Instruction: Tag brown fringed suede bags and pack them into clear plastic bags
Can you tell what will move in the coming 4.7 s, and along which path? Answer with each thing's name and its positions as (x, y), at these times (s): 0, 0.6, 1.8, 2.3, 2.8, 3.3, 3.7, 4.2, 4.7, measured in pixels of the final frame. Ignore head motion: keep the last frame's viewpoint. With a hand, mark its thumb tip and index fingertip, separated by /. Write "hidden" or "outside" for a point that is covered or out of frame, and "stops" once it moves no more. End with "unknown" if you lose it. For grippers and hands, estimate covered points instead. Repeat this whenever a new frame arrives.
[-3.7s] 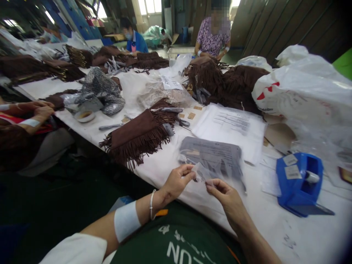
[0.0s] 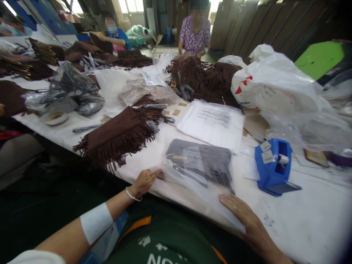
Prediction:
left hand: (160, 171)/(164, 174) (174, 185)/(181, 172) (222, 195)/(220, 195) unknown
right hand: (231, 218)/(222, 201) (212, 216)/(213, 198) (231, 215)/(225, 202) (228, 220)/(231, 205) unknown

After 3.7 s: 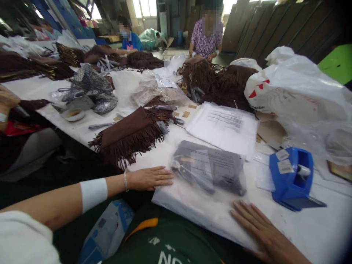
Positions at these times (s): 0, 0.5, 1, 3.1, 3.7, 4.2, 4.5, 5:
clear plastic bag with suede bag inside: (206, 175) (209, 170) (212, 177) (211, 179) (208, 177) (205, 182) (207, 179) (210, 177)
left hand: (156, 191)/(173, 185) (168, 168)/(169, 169) (192, 166)/(188, 158) (206, 169)/(199, 170) (206, 170)/(200, 171) (181, 163)/(178, 163) stops
right hand: (250, 243)/(236, 215) (245, 207)/(240, 203) unknown

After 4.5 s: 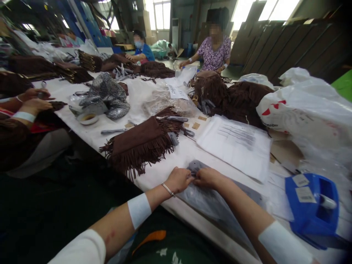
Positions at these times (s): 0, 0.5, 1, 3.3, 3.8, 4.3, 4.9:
clear plastic bag with suede bag inside: (220, 199) (224, 198) (227, 218) hidden hidden hidden outside
brown fringed suede bag: (139, 141) (139, 141) (139, 141) (137, 144) (139, 137) (223, 166) (217, 187)
left hand: (194, 179)/(190, 179) (194, 179)/(189, 178) (188, 170)/(184, 170) (139, 139)/(140, 136) (138, 125)/(135, 125) (213, 190)/(217, 173) (204, 200)/(216, 193)
right hand: (194, 183)/(199, 182) (198, 178)/(202, 161) (218, 190)/(224, 189) unknown

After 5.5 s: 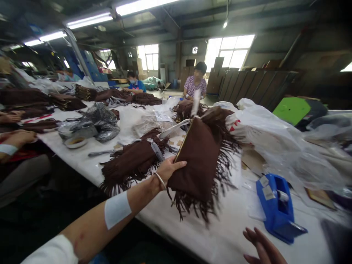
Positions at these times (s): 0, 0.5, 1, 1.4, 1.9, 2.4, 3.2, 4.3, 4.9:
brown fringed suede bag: (197, 161) (201, 197) (203, 196) (208, 206) (207, 209) (208, 209) (208, 205) (208, 209) (206, 200)
left hand: (188, 162)/(188, 156) (209, 214)/(205, 217) (177, 196)/(186, 189) (181, 217)/(183, 206) (162, 223)/(163, 211) (162, 207)/(163, 203) (154, 177)/(156, 177) (174, 224)/(181, 233) (171, 187)/(174, 180)

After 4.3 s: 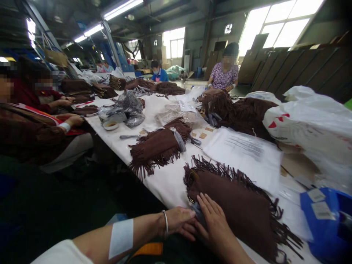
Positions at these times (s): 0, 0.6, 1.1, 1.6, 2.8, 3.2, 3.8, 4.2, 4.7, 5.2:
brown fringed suede bag: (235, 209) (234, 200) (236, 201) (235, 205) (232, 194) (240, 210) (225, 198) (231, 203) (220, 198) (224, 204)
tan paper hang tag: hidden hidden (168, 169) (161, 182) (215, 201) (212, 193) stops
left hand: (197, 214)/(202, 224) (193, 178)/(196, 171) (170, 165)/(165, 172) (158, 186)/(159, 200) (221, 214)/(213, 176) (220, 190)/(222, 180) (251, 237)/(266, 234) (244, 235)/(268, 237) (230, 239)/(248, 243) (199, 161)/(197, 171)
right hand: (199, 220)/(199, 198) (208, 215)/(200, 196) (211, 209)/(206, 192) (208, 211)/(203, 193) unknown

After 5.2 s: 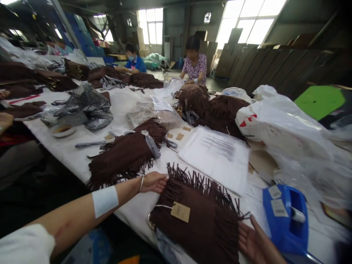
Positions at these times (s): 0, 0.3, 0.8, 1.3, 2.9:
brown fringed suede bag: (197, 219) (196, 210) (199, 215) (198, 230) (194, 225)
left hand: (170, 174)/(170, 183) (186, 166)/(186, 180) (199, 190)/(203, 192) (185, 249)/(198, 228) (177, 171)/(180, 170)
right hand: (243, 218)/(230, 219) (229, 186)/(214, 192) (220, 201)/(209, 192) (267, 230)/(243, 212) (226, 227)/(225, 204)

